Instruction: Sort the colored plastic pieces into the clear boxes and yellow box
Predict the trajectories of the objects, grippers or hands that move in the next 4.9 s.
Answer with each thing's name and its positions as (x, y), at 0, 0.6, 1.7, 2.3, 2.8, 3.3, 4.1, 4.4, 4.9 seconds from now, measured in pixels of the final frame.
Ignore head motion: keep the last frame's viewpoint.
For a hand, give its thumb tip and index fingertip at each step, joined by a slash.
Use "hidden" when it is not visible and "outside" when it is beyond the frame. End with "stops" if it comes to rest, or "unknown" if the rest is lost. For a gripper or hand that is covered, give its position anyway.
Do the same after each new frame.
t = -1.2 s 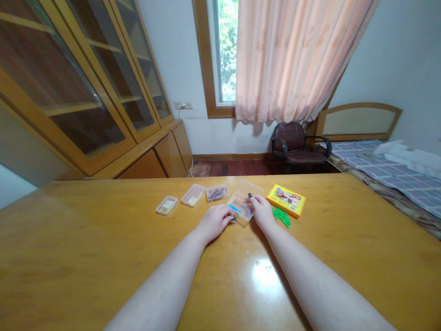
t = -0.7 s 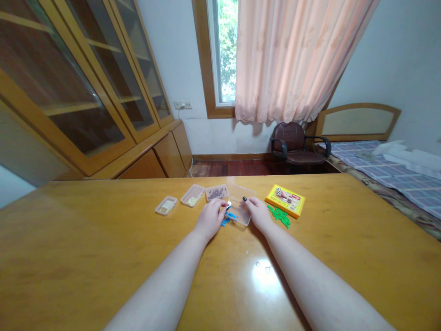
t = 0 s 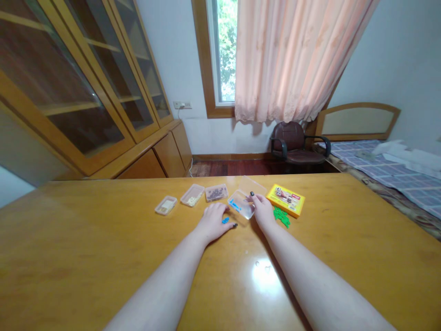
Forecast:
left hand: (234, 225)/(230, 211) (228, 217)/(226, 217) (221, 207)/(220, 206) (226, 219)/(224, 213) (226, 216)/(222, 215) (222, 212)/(220, 214) (217, 209)/(214, 210) (224, 219)/(212, 219) (220, 214)/(216, 217)

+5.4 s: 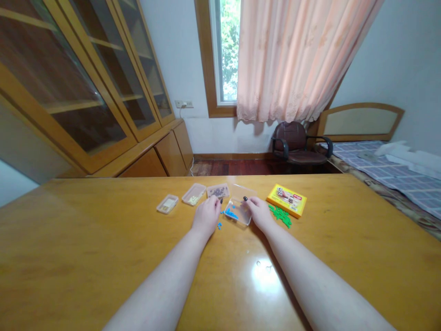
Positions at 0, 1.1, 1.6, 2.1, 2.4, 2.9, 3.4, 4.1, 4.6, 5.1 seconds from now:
clear hinged box with blue pieces: (238, 209) (241, 206) (240, 208) (252, 196) (253, 195) (251, 196) (250, 197) (246, 199) (245, 200) (238, 211)
left hand: (220, 203)/(220, 206) (219, 215)/(216, 219) (229, 208)/(227, 203) (228, 199)/(227, 194) (239, 194)/(240, 188) (237, 226)/(227, 209) (233, 218)/(226, 205) (227, 212)/(224, 212) (224, 207)/(222, 213) (225, 203)/(227, 201)
right hand: (246, 200)/(243, 205) (249, 199)/(245, 202) (247, 200)/(244, 205) (262, 190)/(257, 194) (263, 189)/(258, 193) (260, 191)/(255, 194) (259, 191)/(254, 194) (255, 193)/(251, 197) (253, 195)/(249, 198) (244, 202)/(241, 208)

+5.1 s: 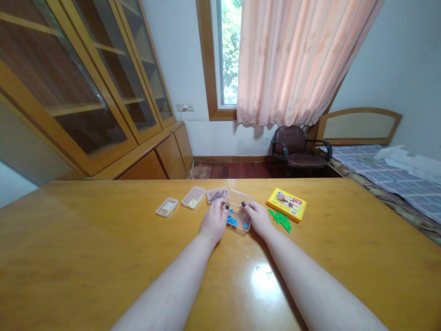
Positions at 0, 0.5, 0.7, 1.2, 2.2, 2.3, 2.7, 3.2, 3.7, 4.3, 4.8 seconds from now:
clear hinged box with blue pieces: (238, 215) (244, 206) (243, 207) (243, 207) (242, 208) (242, 208) (240, 211) (240, 211) (242, 208) (239, 214) (240, 211)
left hand: (226, 207)/(228, 205) (228, 218)/(229, 209) (230, 221)/(229, 210) (233, 219)/(231, 218) (222, 216)/(220, 217) (220, 215)/(219, 217) (217, 206)/(216, 209) (219, 210)/(213, 209) (221, 220)/(221, 221) (227, 210)/(228, 209) (221, 216)/(213, 219)
right hand: (245, 206)/(242, 212) (252, 199)/(249, 202) (252, 200)/(248, 203) (251, 200)/(247, 203) (251, 201)/(247, 204) (250, 200)/(247, 205) (248, 203)/(245, 209) (249, 203)/(245, 207) (251, 200)/(247, 204) (246, 205)/(244, 210) (248, 202)/(245, 207)

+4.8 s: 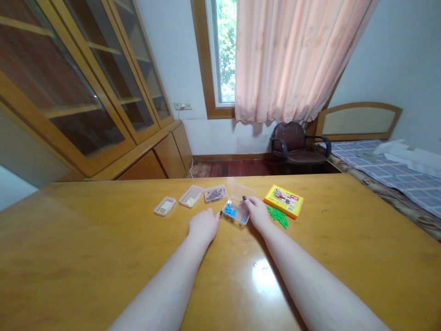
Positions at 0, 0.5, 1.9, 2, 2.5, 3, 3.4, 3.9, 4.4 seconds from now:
left hand: (218, 213)/(211, 217) (217, 212)/(216, 216) (231, 213)/(219, 192) (237, 221)/(222, 192) (233, 216)/(218, 191) (225, 204)/(221, 194) (224, 205)/(222, 193) (225, 206)/(223, 193) (228, 211)/(227, 194)
right hand: (245, 200)/(242, 204) (246, 200)/(243, 205) (244, 199)/(242, 203) (245, 199)/(243, 202) (251, 194)/(239, 197) (241, 200)/(240, 197) (239, 206)/(237, 198) (239, 208)/(237, 198) (239, 203)/(238, 197)

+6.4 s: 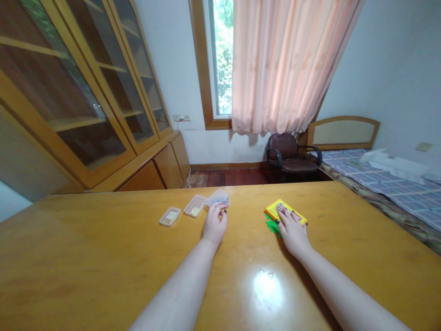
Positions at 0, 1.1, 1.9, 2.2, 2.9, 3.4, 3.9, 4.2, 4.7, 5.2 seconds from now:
yellow hinged box: (285, 213) (267, 213) (267, 207) (262, 210) (254, 211) (252, 211) (251, 213) (250, 210) (252, 206) (251, 210)
pile of green plastic pieces: (274, 226) (256, 239) (250, 225) (249, 224) (248, 220) (244, 225) stops
left hand: (223, 213)/(227, 207) (291, 301)/(296, 267) (270, 246)/(265, 224) (252, 226)/(254, 218) (250, 226)/(241, 207) (245, 218)/(236, 206) (242, 215)/(238, 206) (239, 213)/(238, 204) (240, 206)/(238, 197) (239, 206)/(238, 199)
right hand: (280, 221)/(278, 209) (269, 207)/(271, 200) (268, 203)/(269, 196) (263, 208)/(264, 200) (255, 209)/(253, 203) (252, 223)/(251, 204) (255, 229)/(254, 202) (256, 224)/(251, 206) (256, 216)/(253, 202) (256, 216)/(250, 207)

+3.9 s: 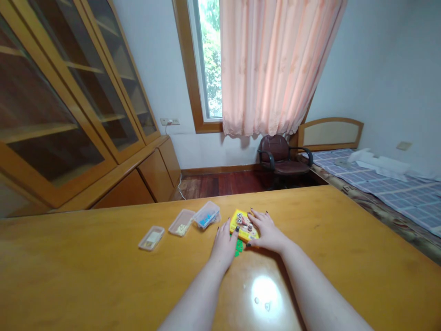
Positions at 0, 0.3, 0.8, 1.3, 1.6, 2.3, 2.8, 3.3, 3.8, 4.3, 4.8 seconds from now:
yellow hinged box: (245, 227) (243, 225) (245, 221) (243, 226) (245, 225) (245, 217) (253, 217) (256, 209) (254, 211) (252, 213) (247, 218)
left hand: (234, 230)/(231, 219) (232, 228)/(230, 217) (232, 222)/(230, 210) (231, 221)/(230, 212) (231, 222)/(230, 212) (225, 220)/(223, 211) (232, 222)/(231, 212) (225, 222)/(224, 214) (223, 232)/(226, 232) (224, 234)/(225, 234) (225, 225)/(227, 225)
right hand: (249, 246)/(247, 214) (250, 240)/(244, 220) (250, 232)/(246, 215) (249, 233)/(243, 222) (252, 231)/(245, 221) (271, 207)/(264, 203) (271, 205)/(267, 206) (264, 207)/(261, 205) (262, 208)/(259, 207) (260, 209)/(257, 209) (257, 211)/(252, 211)

